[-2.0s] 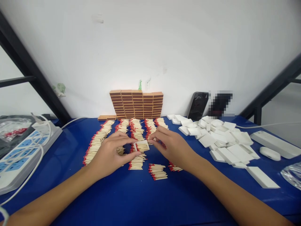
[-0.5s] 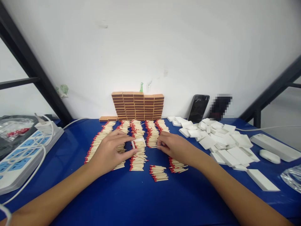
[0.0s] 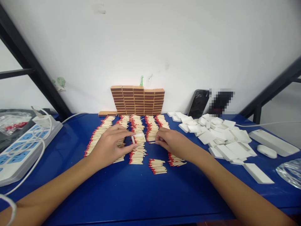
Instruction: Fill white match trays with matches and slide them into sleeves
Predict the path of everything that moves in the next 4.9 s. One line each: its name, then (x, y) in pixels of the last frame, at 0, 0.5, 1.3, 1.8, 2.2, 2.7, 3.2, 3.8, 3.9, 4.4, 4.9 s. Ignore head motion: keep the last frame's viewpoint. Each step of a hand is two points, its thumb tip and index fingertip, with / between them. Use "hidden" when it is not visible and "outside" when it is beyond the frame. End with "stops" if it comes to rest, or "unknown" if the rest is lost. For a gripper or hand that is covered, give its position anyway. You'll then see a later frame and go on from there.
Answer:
white match tray: (139, 138) (143, 145) (139, 138) (143, 143) (143, 141) (139, 137) stops
red-tipped match: (152, 143) (145, 143) hidden hidden hidden hidden hidden hidden hidden hidden hidden
few red-tipped matches: hidden hidden hidden hidden hidden (149, 141) (152, 142) (155, 142) (155, 142) (153, 144) (151, 143)
left hand: (137, 145)/(136, 135) (141, 151)/(143, 139) (137, 144)/(136, 135) (141, 149)/(141, 138) (140, 147)/(140, 137) (137, 143)/(136, 133) (136, 144)/(136, 135) stops
right hand: (158, 141)/(158, 144) (150, 141)/(150, 142) (154, 141)/(153, 143) (150, 139)/(149, 141) (154, 134)/(152, 136) (154, 139)/(154, 142) (159, 140)/(159, 143) (162, 140)/(163, 144) (163, 140)/(164, 145) (160, 139)/(160, 143) (156, 143)/(156, 145)

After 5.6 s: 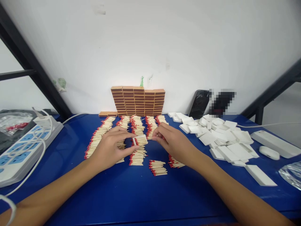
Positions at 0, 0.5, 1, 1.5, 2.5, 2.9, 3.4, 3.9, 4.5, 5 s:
white match tray: (140, 141) (143, 144) (139, 138) (139, 139) (141, 140) (140, 140) (139, 139) (139, 140) (144, 145) (141, 139)
few red-tipped matches: (149, 139) (144, 144) hidden hidden hidden hidden hidden hidden hidden hidden

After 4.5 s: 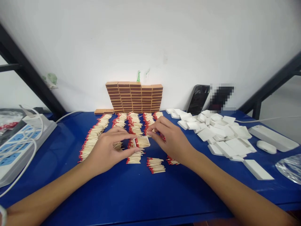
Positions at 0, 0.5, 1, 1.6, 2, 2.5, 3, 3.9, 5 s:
white match tray: (142, 143) (138, 137) (140, 141) (140, 141) (138, 139) (138, 137) (133, 129) (138, 139) (136, 136)
few red-tipped matches: hidden (149, 138) (149, 137) (149, 137) (147, 143) (147, 142) (145, 140) (151, 132) hidden
left hand: (139, 149)/(138, 137) (135, 143)/(134, 133) (137, 149)/(137, 137) (137, 148)/(136, 136) (136, 145)/(135, 135) (135, 145)/(134, 134) (131, 136)/(128, 127) (136, 146)/(134, 136) (134, 143)/(131, 133)
right hand: (150, 132)/(149, 133) (153, 137)/(152, 138) (153, 137)/(153, 138) (154, 136)/(154, 138) (151, 135)/(152, 137) (149, 141)/(151, 143) (147, 139)/(149, 140) (154, 132)/(154, 137) (154, 132)/(154, 136)

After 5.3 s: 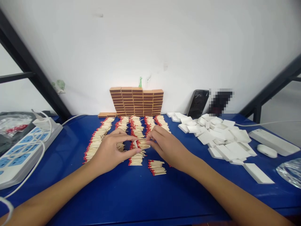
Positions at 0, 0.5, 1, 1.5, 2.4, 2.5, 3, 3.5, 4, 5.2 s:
white match tray: (142, 144) (139, 138) (139, 138) (139, 137) (139, 139) (140, 141) (142, 143) (142, 144) (141, 141) (142, 145)
few red-tipped matches: hidden (151, 139) (150, 139) (151, 140) (151, 136) (146, 138) (143, 142) hidden hidden hidden
red-tipped match: hidden hidden hidden hidden hidden hidden hidden (147, 161) (147, 161) (143, 145)
right hand: (148, 141)/(148, 143) (155, 138)/(154, 139) (154, 139)/(152, 140) (154, 139)/(154, 142) (154, 135)/(154, 138) (151, 137)/(152, 139) (147, 144)/(147, 144) (148, 145)/(147, 146) (148, 162)/(148, 161) (146, 146)/(147, 147)

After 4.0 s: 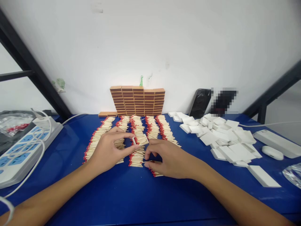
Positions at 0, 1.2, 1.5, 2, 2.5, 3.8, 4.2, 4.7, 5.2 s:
white match tray: (141, 141) (142, 145) (142, 144) (141, 138) (136, 133) (136, 131) (135, 131) (133, 131) (132, 136)
orange matchbox sleeve: (160, 90) (160, 90) (160, 90) (160, 90) (162, 85) (148, 127) (147, 127) (146, 130) (145, 134)
red-tipped match: (147, 161) (144, 145) hidden hidden hidden hidden hidden hidden hidden
left hand: (138, 146)/(136, 137) (141, 151)/(139, 140) (141, 150)/(139, 140) (138, 145)/(135, 136) (133, 139)/(130, 131) (132, 137)/(130, 129) (131, 138)/(129, 130) (129, 137)/(128, 130) (129, 140)/(129, 131)
right hand: (148, 163)/(149, 161) (147, 146)/(148, 147) (148, 145)/(149, 146) (163, 103)/(164, 108) (165, 83)/(166, 91) (152, 123)/(155, 123) (152, 124)/(151, 123) (146, 135)/(145, 126) (146, 137)/(143, 129)

